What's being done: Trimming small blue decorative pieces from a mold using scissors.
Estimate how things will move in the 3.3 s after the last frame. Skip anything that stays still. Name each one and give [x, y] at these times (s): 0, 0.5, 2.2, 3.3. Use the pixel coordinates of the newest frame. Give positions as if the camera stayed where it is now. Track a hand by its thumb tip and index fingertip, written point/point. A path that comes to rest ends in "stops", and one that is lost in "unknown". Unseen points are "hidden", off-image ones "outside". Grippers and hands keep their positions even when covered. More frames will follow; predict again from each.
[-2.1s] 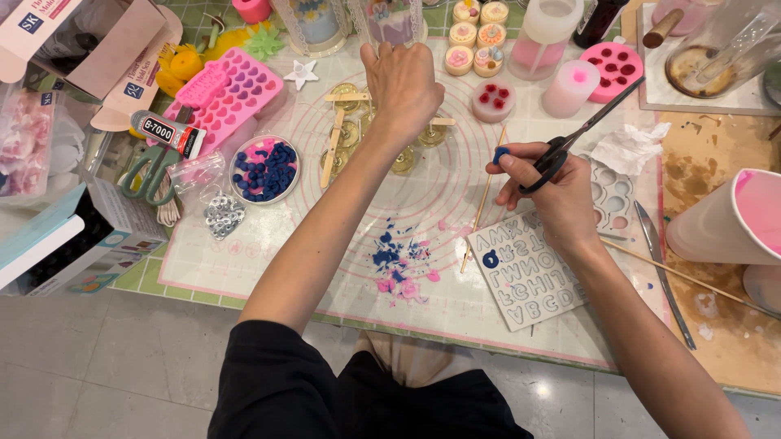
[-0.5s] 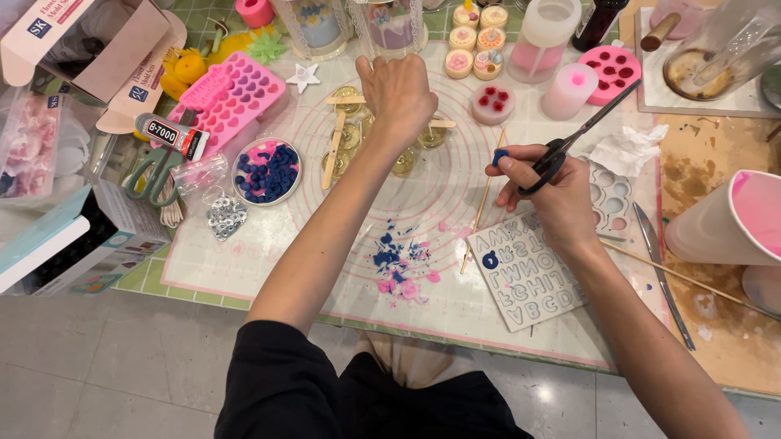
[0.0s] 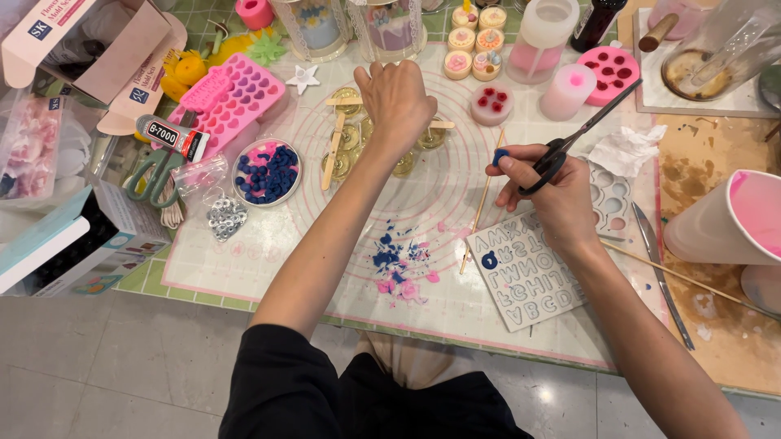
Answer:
left hand: [421, 102]/[411, 99] [425, 105]/[414, 109] [422, 100]/[415, 100] [423, 112]/[421, 115]

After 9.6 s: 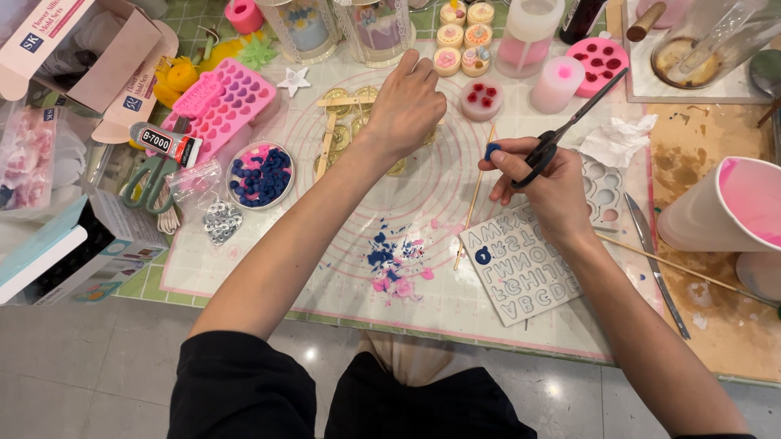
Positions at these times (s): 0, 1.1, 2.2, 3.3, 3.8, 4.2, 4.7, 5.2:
black-handled scissors: [559, 133] [496, 158] [446, 237] [469, 144] [459, 162] stops
small blue wax piece: [492, 150] [466, 179] [310, 264] hidden hidden hidden hidden hidden
left hand: [426, 111]/[420, 113] [235, 162]/[232, 154] [309, 247]/[302, 239] [322, 236]/[321, 230] [319, 236]/[319, 230] [322, 237]/[322, 231] [324, 238]/[323, 232] [318, 241]/[316, 234]
right hand: [500, 156]/[493, 150] [474, 182]/[473, 180] [495, 229]/[501, 207] [512, 148]/[532, 144] [481, 189]/[466, 181] [483, 194]/[468, 187] [479, 214]/[461, 206] [480, 167]/[478, 163]

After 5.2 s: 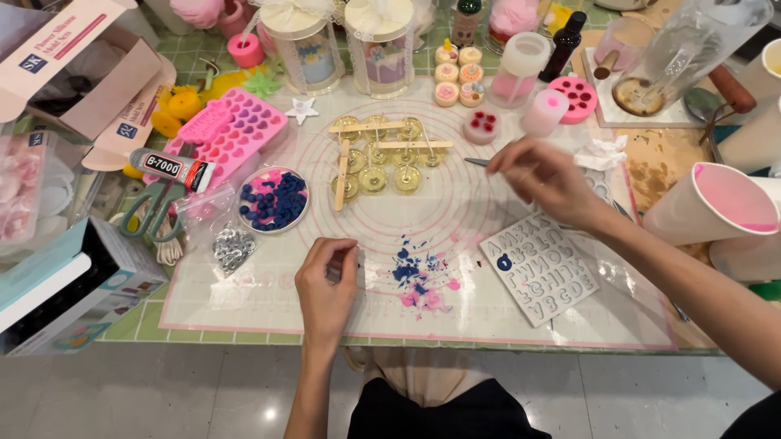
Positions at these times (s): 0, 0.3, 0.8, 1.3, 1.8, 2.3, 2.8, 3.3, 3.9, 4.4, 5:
thin wooden skewer: [498, 201] [513, 163] [523, 166] [495, 176] [452, 149] [459, 152] [457, 156] [453, 156] [452, 156] [447, 148] [444, 144]
left hand: [350, 248]/[348, 242] [396, 221]/[394, 209] [458, 200]/[454, 191] [444, 165]/[442, 158] [396, 85]/[398, 83] [410, 104]/[413, 96] [410, 103]/[414, 101] [409, 111]/[413, 105] [415, 113]/[415, 108] [431, 113]/[415, 109] [432, 112]/[416, 110]
right hand: [511, 171]/[510, 167] [548, 140]/[547, 140] [558, 165]/[567, 120] [545, 181]/[541, 171] [503, 156]/[504, 153] [495, 160]/[497, 156] [491, 161]/[492, 158] [488, 162]/[491, 158] [487, 160]/[489, 157] [488, 149]/[488, 145] [479, 145]/[479, 140]

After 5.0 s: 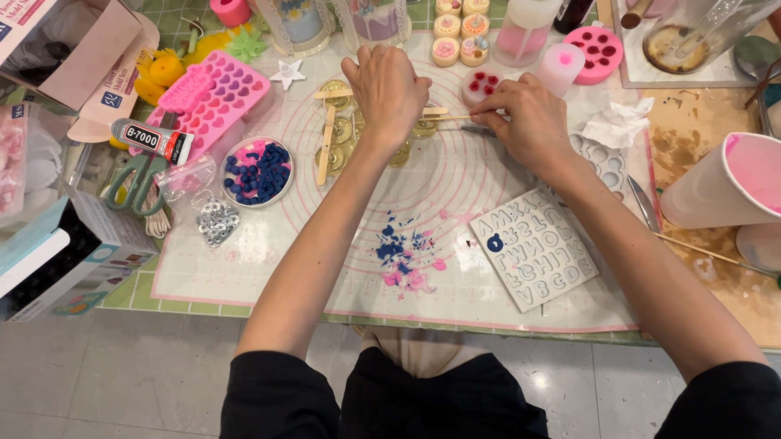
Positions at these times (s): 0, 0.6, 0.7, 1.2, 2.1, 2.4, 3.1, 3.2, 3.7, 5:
black-handled scissors: [486, 132] [486, 132] [486, 132] [486, 132] hidden hidden hidden hidden hidden [518, 143]
left hand: [425, 83]/[406, 82] [428, 83]/[409, 85] [428, 84]/[409, 86] [429, 86]/[409, 88] [429, 86]/[410, 88] [431, 86]/[411, 86] [432, 85]/[413, 86] [433, 85]/[413, 86] [431, 84]/[412, 87] [329, 165]/[315, 163]
right hand: [475, 119]/[477, 113] [475, 119]/[475, 113] [474, 120]/[474, 113] [472, 120]/[474, 113] [468, 123]/[472, 114] [467, 123]/[472, 113] [465, 123]/[471, 114] [465, 123]/[472, 115] [465, 122]/[473, 114] [541, 159]/[541, 140]

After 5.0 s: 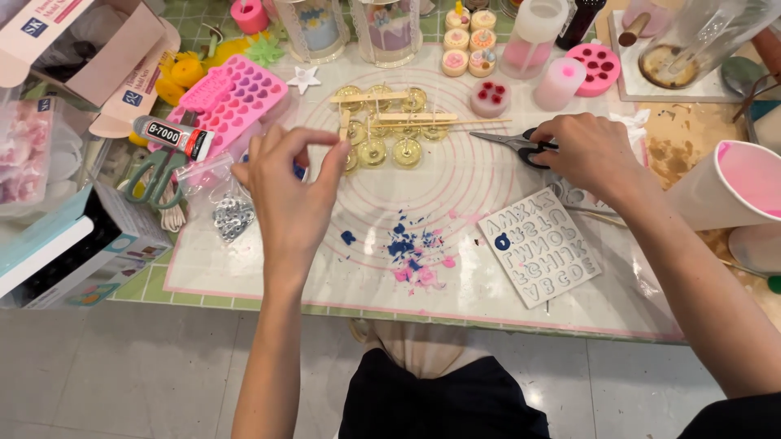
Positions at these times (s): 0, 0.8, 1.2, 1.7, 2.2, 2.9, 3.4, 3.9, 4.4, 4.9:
black-handled scissors: [517, 143] [522, 142] [516, 147] [520, 149] [458, 170] [457, 179] stops
thin wooden skewer: [444, 122] [444, 122] [444, 122] [444, 122] [444, 122] [432, 125] stops
left hand: [349, 149]/[336, 147] [276, 274]/[267, 270] [272, 281]/[266, 278] [279, 284]/[275, 281] [321, 261]/[316, 258] [308, 259]/[301, 252] [311, 258]/[305, 251] stops
right hand: [537, 160]/[537, 143] [556, 157]/[551, 137] [560, 154]/[545, 139] [545, 161]/[545, 139] [484, 182]/[484, 163] [473, 128]/[479, 118] [467, 131]/[477, 122] stops

